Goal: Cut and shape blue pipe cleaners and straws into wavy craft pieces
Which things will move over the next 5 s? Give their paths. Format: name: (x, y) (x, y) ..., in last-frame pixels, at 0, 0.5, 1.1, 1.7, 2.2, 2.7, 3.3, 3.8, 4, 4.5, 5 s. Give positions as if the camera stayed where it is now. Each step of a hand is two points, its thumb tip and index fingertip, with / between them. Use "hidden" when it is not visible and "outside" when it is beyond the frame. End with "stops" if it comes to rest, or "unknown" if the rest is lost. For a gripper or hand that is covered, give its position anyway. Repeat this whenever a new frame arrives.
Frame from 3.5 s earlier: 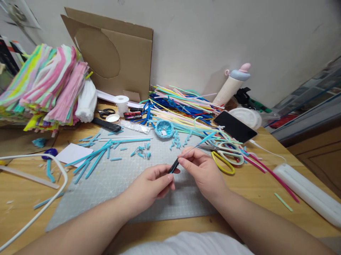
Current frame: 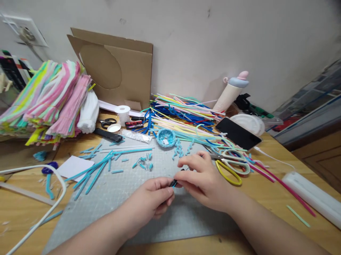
black pen: (173, 183) (176, 183) (174, 186) (176, 188) (183, 200) (163, 170) (182, 191) (172, 175) (165, 171) (172, 176) (183, 192)
coiled blue pipe cleaner: (173, 184) (175, 185) (174, 187) (177, 189) (181, 197) (166, 178) (179, 188) (169, 176) (167, 173) (169, 181) (179, 189)
left hand: (177, 190)/(174, 194) (180, 190)/(177, 199) (181, 193)/(180, 197) (177, 192)/(171, 205) (180, 205)/(179, 217) (164, 176)/(167, 175) (173, 195)/(179, 190) (168, 181)/(176, 177) (165, 177)/(170, 171) (162, 183)/(168, 177) (172, 191)/(182, 190)
right hand: (183, 180)/(177, 181) (184, 181)/(179, 184) (187, 182)/(182, 185) (190, 183)/(185, 186) (185, 187)/(184, 192) (180, 192)/(177, 197) (189, 177)/(183, 182) (179, 179)/(176, 186) (179, 184)/(173, 187) (178, 188)/(178, 194) (181, 183)/(183, 184)

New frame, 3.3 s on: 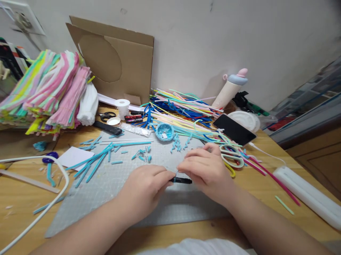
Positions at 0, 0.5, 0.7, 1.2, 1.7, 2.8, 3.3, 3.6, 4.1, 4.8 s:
black pen: (178, 180) (170, 165) (163, 162) (169, 167) (179, 181) (166, 166) (170, 180) (181, 189) (172, 178) (177, 191)
coiled blue pipe cleaner: (175, 176) (167, 166) (164, 164) (166, 172) (175, 178) (168, 168) (173, 181) (179, 189) (173, 177) (179, 188)
left hand: (170, 183)/(175, 179) (165, 171)/(173, 167) (163, 167)/(168, 162) (160, 173)/(166, 168) (169, 180)/(178, 179) (165, 170)/(170, 166) (170, 182)/(177, 185) (177, 195)/(182, 194) (175, 180)/(179, 187) (179, 190)/(184, 198)
right hand: (185, 166)/(179, 171) (176, 169)/(173, 175) (176, 173)/(170, 176) (175, 177)/(175, 182) (178, 172)/(179, 174) (175, 175)/(177, 181) (174, 180)/(177, 182) (179, 182)/(180, 182) (185, 177)/(185, 178) (182, 191)/(176, 189)

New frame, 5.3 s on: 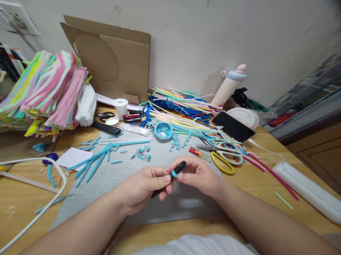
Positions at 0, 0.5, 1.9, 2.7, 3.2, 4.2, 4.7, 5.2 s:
black pen: (170, 178) (162, 170) (226, 121) (226, 120) (220, 122) (177, 144) (138, 197) (137, 191)
coiled blue pipe cleaner: (174, 174) (168, 166) (151, 167) (158, 173) (164, 181) stops
coiled blue pipe cleaner: (147, 158) (147, 158) (147, 158) (159, 164) (165, 165) stops
coiled blue pipe cleaner: (139, 154) (139, 154) (139, 154) (154, 163) (157, 166) stops
coiled blue pipe cleaner: (147, 149) (147, 149) (147, 149) (153, 151) (155, 153) stops
straight blue pipe cleaner: (132, 143) (132, 143) (132, 143) (132, 143) (134, 143) (125, 132) (9, 130) (90, 126)
left hand: (175, 178)/(174, 187) (169, 175)/(169, 160) (124, 137)/(124, 129) (148, 161)/(158, 155) (134, 147)/(139, 140) (127, 134)/(131, 131) (34, 129)/(31, 130) (106, 127)/(102, 126)
right hand: (177, 179)/(170, 173) (172, 165)/(174, 163) (232, 128)/(233, 132) (233, 127)/(234, 130) (227, 128)/(230, 130) (191, 145)/(190, 141) (161, 212)/(158, 211) (153, 213)/(146, 207)

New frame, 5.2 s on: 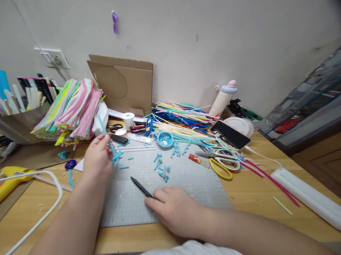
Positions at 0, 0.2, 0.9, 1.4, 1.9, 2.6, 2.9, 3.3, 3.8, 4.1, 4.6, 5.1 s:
black pen: (143, 189) (142, 189) (153, 191) stops
coiled blue pipe cleaner: (164, 176) (164, 176) (164, 176) (164, 176) (164, 176) (170, 169) (166, 169) (171, 153) (170, 155) (170, 158) (166, 162) (174, 156)
straight blue pipe cleaner: (107, 136) (134, 145) (139, 146) (129, 147) (126, 151) stops
left hand: (119, 136)/(115, 136) (138, 146)/(136, 145) (139, 152)/(138, 149) (130, 147)/(128, 142) (153, 163)/(154, 159) (160, 170)/(165, 168) (159, 168)/(163, 166) (172, 170)/(167, 169) (168, 170)/(167, 171) (167, 172)/(169, 174) (166, 172)/(169, 173) (168, 175)/(172, 178)
right hand: (157, 212)/(150, 206) (158, 211)/(156, 207) (171, 175)/(166, 172) (167, 168)/(160, 163) (171, 161)/(165, 153) (174, 183)/(172, 178) (173, 185)/(171, 183) (173, 168)/(177, 169) (178, 158)/(175, 159) (173, 159)/(172, 162) (172, 163)/(171, 164) (181, 152)/(184, 156)

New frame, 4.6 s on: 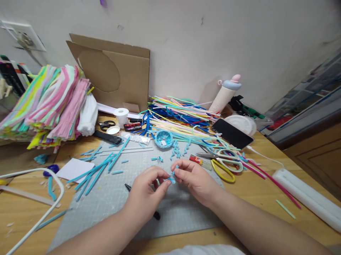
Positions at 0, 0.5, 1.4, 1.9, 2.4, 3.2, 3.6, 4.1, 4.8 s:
coiled blue pipe cleaner: (172, 178) (181, 169) (182, 197) stops
coiled blue pipe cleaner: (163, 184) (163, 184) (163, 184) (164, 182) (162, 181) (167, 176) (170, 177) (178, 171) (173, 184)
left hand: (168, 181)/(170, 181) (170, 184)/(174, 187) (162, 175)/(161, 174) (160, 185)/(161, 183) (159, 184)/(159, 184) (168, 176)/(166, 177) (170, 182)/(168, 183) (172, 186)/(171, 190) (165, 198)/(166, 202)
right hand: (175, 171)/(173, 171) (186, 159)/(188, 161) (179, 173)/(180, 175) (174, 179)/(173, 177) (167, 184)/(167, 180) (171, 180)/(173, 182) (175, 171)/(173, 168) (185, 159)/(185, 161) (183, 171)/(180, 172)

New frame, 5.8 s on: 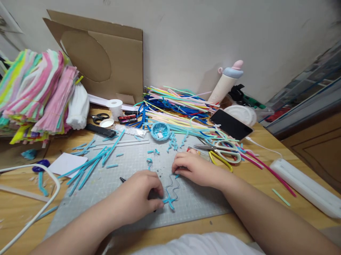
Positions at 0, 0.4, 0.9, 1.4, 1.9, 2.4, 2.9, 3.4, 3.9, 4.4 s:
coiled blue pipe cleaner: (149, 163) (148, 165) (154, 165) (162, 173) (166, 166) (166, 165) (174, 157) (167, 172) (162, 178) (161, 179)
left hand: (163, 203)/(164, 199) (145, 164)/(147, 161) (153, 167)/(154, 169) (164, 171)/(161, 174) (165, 169)/(162, 168) (165, 171)/(160, 175) (160, 174)/(160, 179) (155, 185)/(155, 187) (155, 178)/(151, 181) (151, 153)/(152, 155)
right hand: (177, 172)/(175, 175) (179, 157)/(173, 160) (172, 162)/(167, 162) (168, 182)/(162, 175) (174, 166)/(174, 167) (173, 163)/(175, 164) (187, 145)/(188, 148) (176, 162)/(175, 161) (173, 167)/(171, 168) (171, 158)/(168, 159)

